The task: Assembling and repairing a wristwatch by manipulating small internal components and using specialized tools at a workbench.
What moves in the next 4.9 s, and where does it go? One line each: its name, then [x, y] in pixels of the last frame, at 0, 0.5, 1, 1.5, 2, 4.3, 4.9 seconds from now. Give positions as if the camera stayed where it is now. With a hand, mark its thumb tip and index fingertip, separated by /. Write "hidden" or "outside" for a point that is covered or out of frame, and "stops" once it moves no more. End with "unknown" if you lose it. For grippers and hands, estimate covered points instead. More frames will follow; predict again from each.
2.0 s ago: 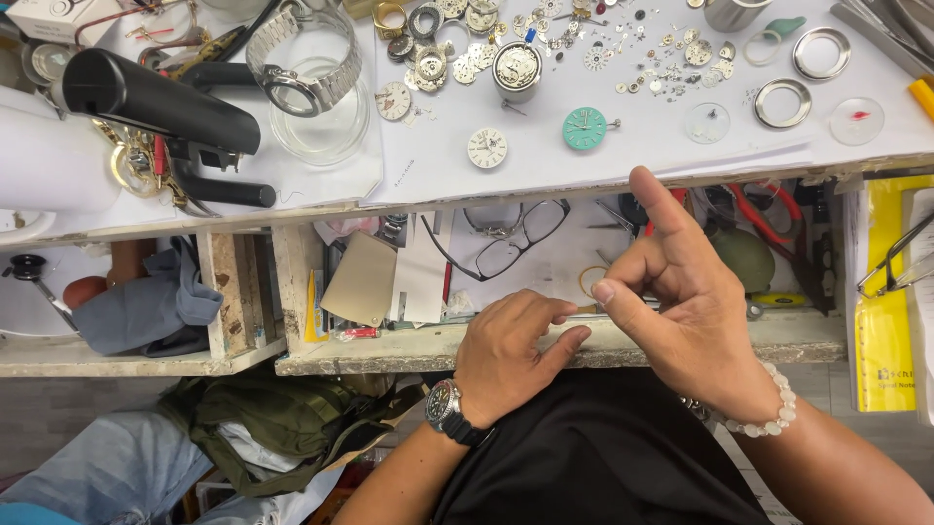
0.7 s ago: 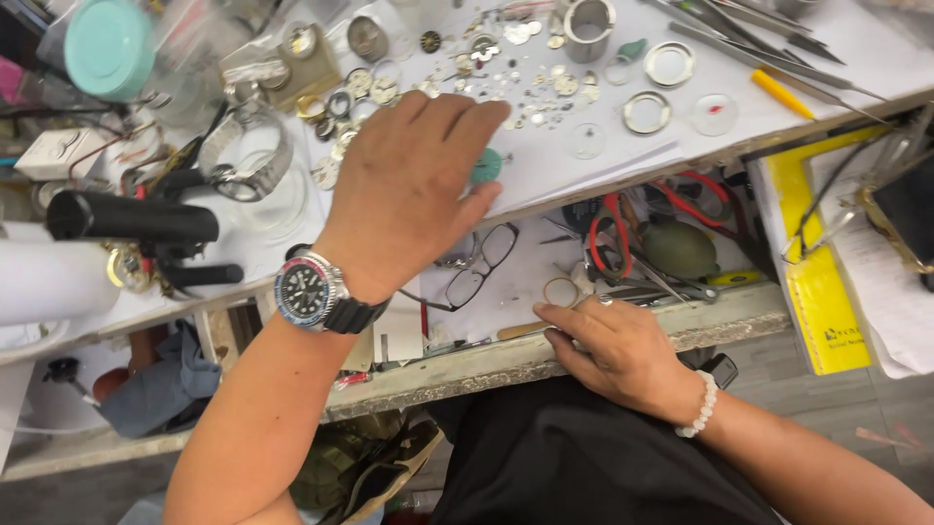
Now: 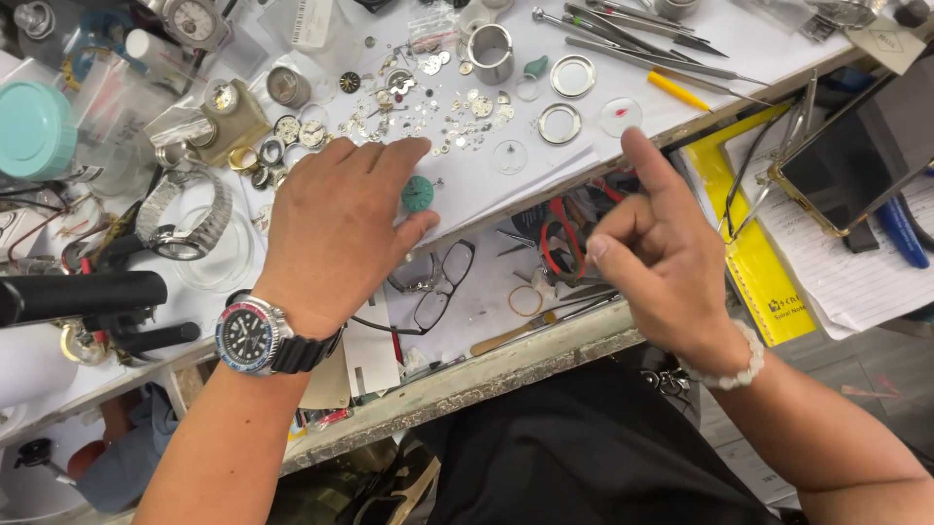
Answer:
left hand: [426, 221]/[418, 153] [422, 208]/[412, 156] [413, 207]/[399, 146] [426, 217]/[402, 154] [320, 101]/[248, 40] unknown
right hand: [591, 246]/[629, 146] [516, 358]/[499, 324] [511, 357]/[493, 326] [513, 358]/[492, 326] [513, 358]/[494, 329] [516, 356]/[500, 338] [515, 353]/[498, 336]

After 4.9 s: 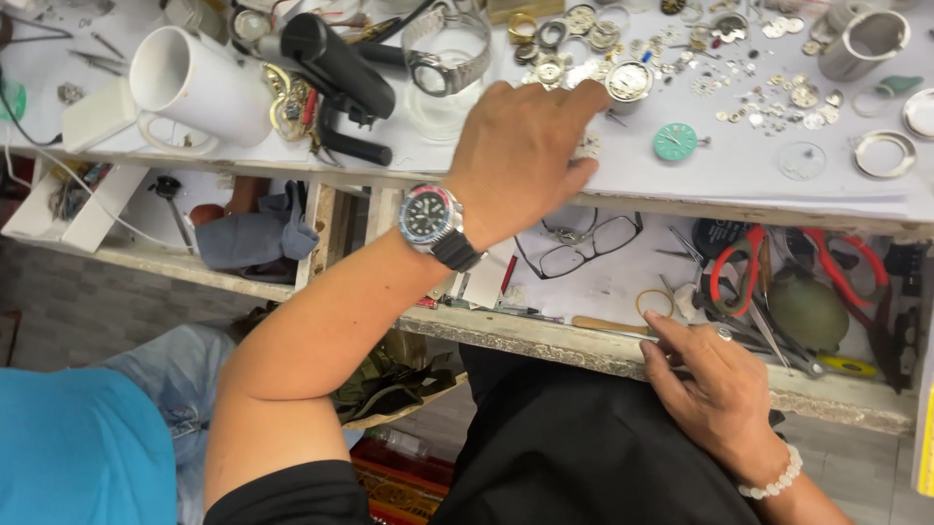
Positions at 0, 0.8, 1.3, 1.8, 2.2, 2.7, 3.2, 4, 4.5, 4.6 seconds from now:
white watch dial with movement: [587, 147] [456, 297] [442, 286] [465, 289] [554, 299] [612, 294] [628, 300] [633, 303] stops
steel watch case with bracelet: [445, 51] [446, 41] [457, 58] [617, 250] [623, 295] [636, 288] stops
left hand: [587, 162]/[595, 108] [456, 316]/[460, 280] [443, 302]/[439, 259] [469, 312]/[447, 251] [526, 306]/[529, 249] [576, 296]/[594, 245] [588, 300]/[606, 244] [595, 301]/[605, 252] [608, 294]/[610, 256] [609, 293]/[611, 257]
right hand: [653, 341]/[653, 316] [455, 89]/[439, 27] [472, 90]/[479, 64] [613, 330]/[609, 240] [601, 326]/[627, 274] [618, 319]/[635, 261] stops

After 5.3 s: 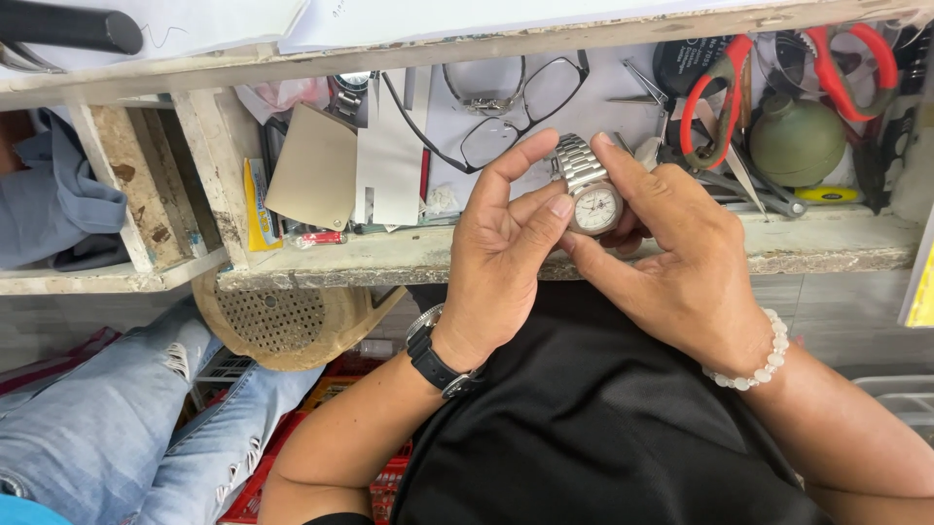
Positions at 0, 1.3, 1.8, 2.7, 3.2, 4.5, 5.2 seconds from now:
white watch dial with movement: [594, 210] [598, 217] [606, 205] [603, 196] [604, 200] [609, 196] [604, 192]
steel watch case with bracelet: [588, 187] [595, 193] [598, 181] [598, 172] [598, 175] [606, 173] [597, 168]
left hand: [564, 203]/[557, 137] [577, 204]/[549, 119] [550, 176]/[555, 115] [552, 178]/[550, 115] [578, 195]/[553, 114] [581, 191]/[555, 111] [572, 184]/[540, 109]
right hand: [572, 229]/[601, 143] [574, 237]/[610, 152] [580, 225]/[617, 141] [577, 221]/[618, 134] [577, 225]/[618, 138] [620, 214]/[634, 193] [609, 221]/[632, 181]

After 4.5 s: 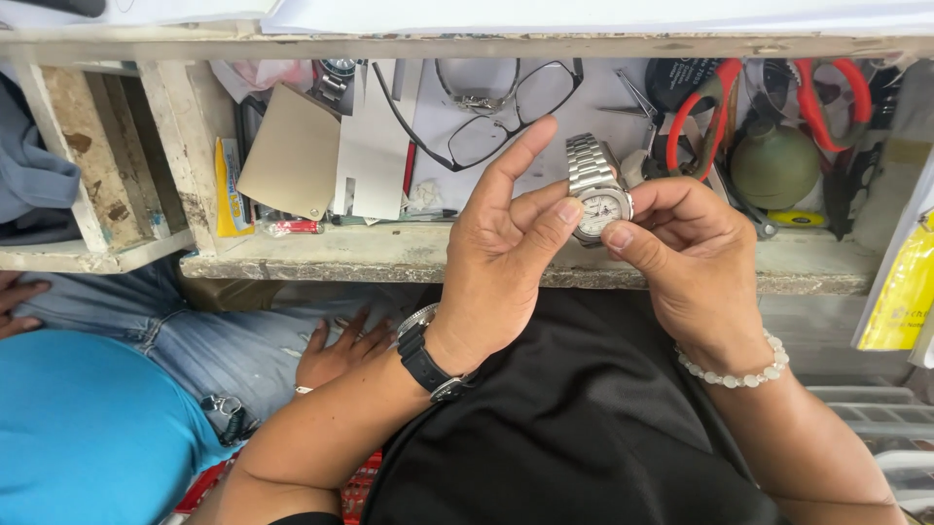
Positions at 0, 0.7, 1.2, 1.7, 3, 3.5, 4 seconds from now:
white watch dial with movement: [598, 213] [594, 209] [562, 217] [491, 200] hidden hidden hidden
steel watch case with bracelet: [597, 190] [589, 184] [553, 183] [473, 157] hidden hidden hidden
left hand: [573, 208]/[550, 123] [565, 200]/[536, 119] [528, 229]/[499, 103] [422, 264]/outside unknown
right hand: [606, 231]/[622, 210] [596, 237]/[621, 199] [563, 242]/[596, 200] [504, 220]/[520, 174] unknown

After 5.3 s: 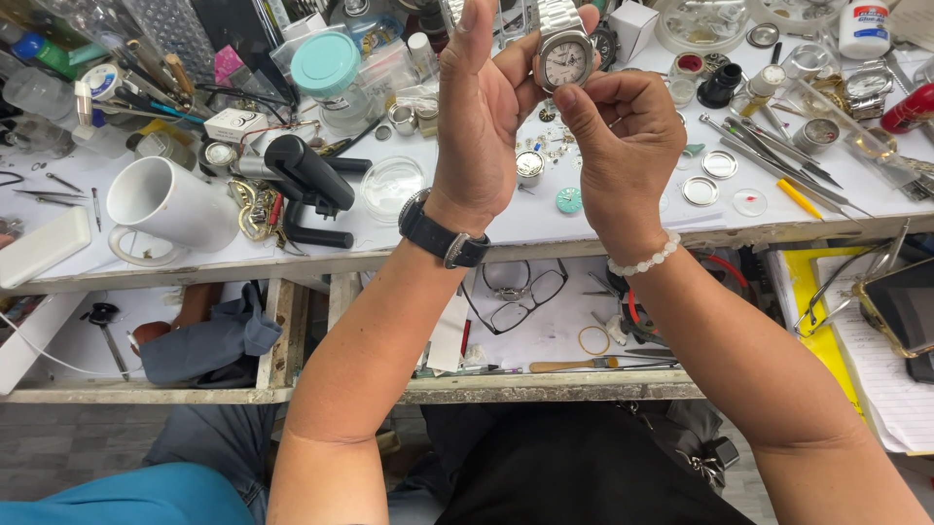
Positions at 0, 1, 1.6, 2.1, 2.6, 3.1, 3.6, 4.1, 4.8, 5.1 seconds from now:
white watch dial with movement: [565, 61] [590, 87] [601, 96] [604, 98] [600, 102] [589, 116] [540, 375] [499, 300] [457, 224] [464, 220]
steel watch case with bracelet: [563, 45] [589, 75] [602, 74] [605, 76] [601, 79] [588, 95] [553, 342] [504, 273] [452, 206] [456, 209]
left hand: [476, 18]/outside [493, 18]/outside [515, 37]/outside [521, 41]/outside [547, 62]/outside [572, 89]/[537, 1] [514, 351]/[489, 266] [494, 305]/[492, 270] [446, 242]/[424, 222] [455, 239]/[432, 221]
right hand: [562, 89]/[591, 97] [592, 113]/[626, 131] [597, 124]/[632, 130] [598, 125]/[633, 130] [595, 128]/[627, 132] [584, 142]/[619, 148] [594, 340]/[567, 319] [522, 279]/[516, 252] [513, 178]/[519, 186] [510, 179]/[522, 186]

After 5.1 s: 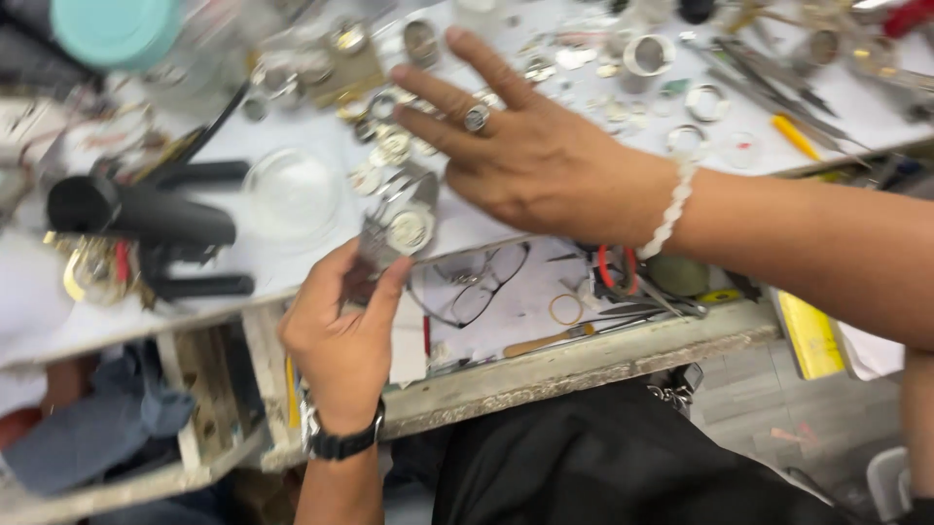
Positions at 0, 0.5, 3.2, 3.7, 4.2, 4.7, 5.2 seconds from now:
small bottle with white cap: outside outside hidden hidden hidden [586, 372] [586, 387]
left hand: [403, 261]/[367, 242] [415, 271]/[330, 240] [546, 339]/[543, 336] [548, 338]/[543, 331] [542, 340]/[526, 309] [605, 382]/[584, 341] [609, 412]/[608, 358]
right hand: [462, 165]/[479, 172] [504, 201]/[524, 202] unknown

